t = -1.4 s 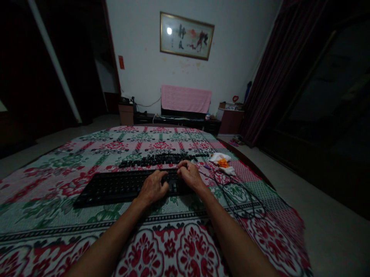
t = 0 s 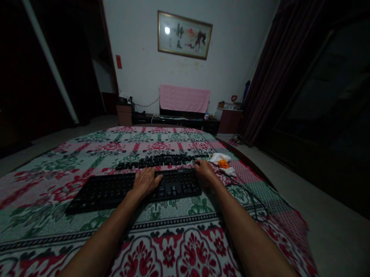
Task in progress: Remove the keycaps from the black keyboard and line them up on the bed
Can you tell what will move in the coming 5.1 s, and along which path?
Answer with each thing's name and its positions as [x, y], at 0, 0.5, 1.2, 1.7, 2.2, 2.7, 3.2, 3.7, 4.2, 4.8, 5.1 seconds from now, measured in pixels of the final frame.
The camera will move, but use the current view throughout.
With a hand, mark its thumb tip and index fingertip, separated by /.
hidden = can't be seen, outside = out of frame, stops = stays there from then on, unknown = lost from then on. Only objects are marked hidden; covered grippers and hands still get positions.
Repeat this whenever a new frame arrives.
black keyboard: [135, 189] [141, 192] stops
small black-handled screwdriver: [196, 162] [197, 163] [193, 162] [194, 163] [194, 163] [194, 163] [207, 159] [208, 169] [208, 176] [207, 176] [213, 166]
left hand: [161, 175]/[157, 170] [166, 179]/[161, 175] [169, 181]/[164, 173] stops
right hand: [196, 166]/[193, 165] [198, 170]/[196, 172] [194, 168]/[190, 166] [196, 168]/[191, 166] [195, 168]/[191, 165] [194, 168]/[191, 164] [210, 156]/[204, 161] [203, 174]/[202, 172] [204, 185]/[202, 184] [204, 186]/[201, 185] [207, 175]/[204, 175]

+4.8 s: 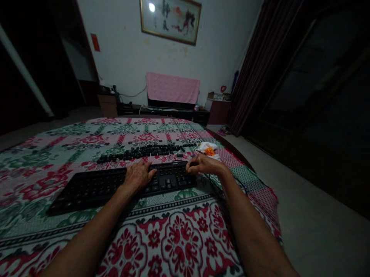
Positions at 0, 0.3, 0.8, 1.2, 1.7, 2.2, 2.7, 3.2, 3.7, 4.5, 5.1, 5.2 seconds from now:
small black-handled screwdriver: [193, 163] [197, 153] [176, 159] [178, 154] [170, 166] [180, 152] [173, 149] [177, 147] [187, 148] [172, 151] [190, 143] [191, 145]
left hand: [155, 170]/[151, 165] [155, 170]/[151, 164] [166, 173]/[168, 166] [164, 174]/[165, 173] [163, 173]/[164, 171] [161, 171]/[162, 166] [161, 171]/[163, 169] [161, 171]/[163, 169] [157, 169]/[160, 167] stops
right hand: [189, 172]/[187, 172] [191, 161]/[189, 161] [170, 165]/[168, 165] [172, 159]/[169, 159] [164, 171]/[167, 173] [176, 156]/[178, 156] [173, 155]/[176, 155] [175, 149]/[179, 151] [188, 143]/[184, 148] [175, 156]/[174, 155] [192, 137]/[187, 142] [192, 138]/[187, 144]

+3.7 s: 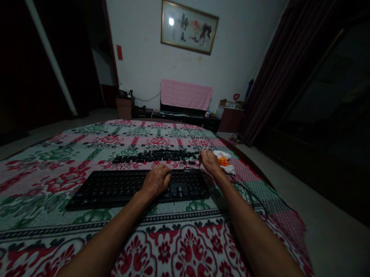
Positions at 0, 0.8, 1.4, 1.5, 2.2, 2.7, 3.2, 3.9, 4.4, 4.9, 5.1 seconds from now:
small black-handled screwdriver: [200, 156] [184, 157] [204, 151] [205, 154] [203, 172] [202, 171] [201, 171] [193, 160] [187, 162] [179, 165] [179, 165]
left hand: [169, 175]/[172, 173] [169, 174]/[171, 173] [169, 175]/[170, 173] [169, 175]/[171, 174] [169, 176]/[170, 174] [169, 176]/[171, 174] [169, 176]/[171, 175] [175, 177]/[179, 171] [174, 176]/[180, 176] [172, 174]/[177, 170] [172, 175]/[178, 168]
right hand: [202, 151]/[197, 155] [187, 162]/[186, 162] [208, 145]/[200, 150] [208, 146]/[201, 152] [200, 180]/[196, 180] [199, 180]/[196, 179] [198, 180]/[195, 180] [186, 165]/[184, 166] [182, 166]/[180, 166] [176, 172]/[176, 169] [173, 172]/[175, 169]

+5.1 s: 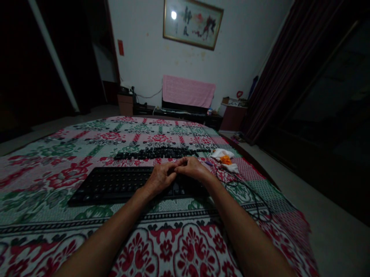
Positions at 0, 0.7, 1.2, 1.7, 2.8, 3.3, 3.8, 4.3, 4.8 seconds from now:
small black-handled screwdriver: [181, 163] [183, 155] [183, 156] [185, 156] [199, 172] [197, 173] [196, 168] [194, 161] [189, 165]
left hand: [174, 173]/[180, 166] [169, 168]/[173, 164] [167, 167]/[171, 164] [166, 167]/[171, 164] [168, 171]/[171, 169] [181, 182]/[181, 177] [182, 189]/[181, 179] [183, 187]/[183, 176] [180, 180]/[181, 178]
right hand: [176, 170]/[177, 167] [183, 160]/[182, 159] [185, 162]/[181, 159] [185, 159]/[184, 158] [195, 179]/[192, 180] [193, 180]/[191, 181] [194, 176]/[192, 178] [191, 167]/[188, 168] [185, 171]/[182, 172]

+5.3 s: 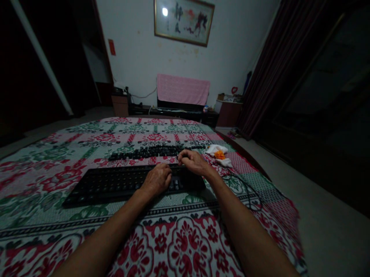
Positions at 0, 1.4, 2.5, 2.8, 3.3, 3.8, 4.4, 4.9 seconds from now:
small black-handled screwdriver: [183, 157] [180, 169] [177, 155] [179, 151] [185, 161] [182, 166] stops
left hand: [171, 174]/[171, 175] [153, 166]/[154, 167] stops
right hand: [182, 160]/[178, 161] [181, 174]/[177, 175] [177, 158]/[174, 155] [177, 150]/[176, 151] [179, 166]/[178, 166] [179, 174]/[176, 174] stops

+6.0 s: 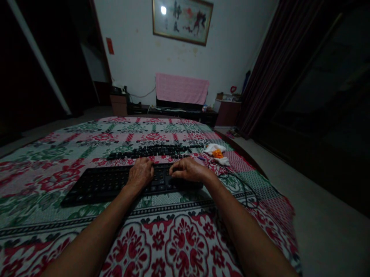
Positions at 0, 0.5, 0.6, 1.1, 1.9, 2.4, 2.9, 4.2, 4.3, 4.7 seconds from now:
small black-handled screwdriver: [176, 169] [177, 169] [177, 168] [177, 166] [175, 164] [175, 169] [175, 170] [175, 166] [174, 164] [175, 160]
left hand: [152, 167]/[153, 165] [157, 168]/[156, 165] [164, 176]/[163, 166] [170, 190]/[169, 166] [168, 177]/[172, 173] [168, 179]/[172, 176] [167, 177]/[171, 178] [159, 170]/[163, 170] [161, 170]/[166, 167] [165, 169]/[170, 165]
right hand: [175, 176]/[171, 176] [175, 175]/[171, 176] [175, 175]/[171, 177] [173, 170]/[171, 172] [171, 169]/[167, 170] [172, 175]/[170, 174] [171, 177]/[169, 175] [173, 172]/[169, 171] [171, 170]/[168, 168] [167, 164]/[168, 168]

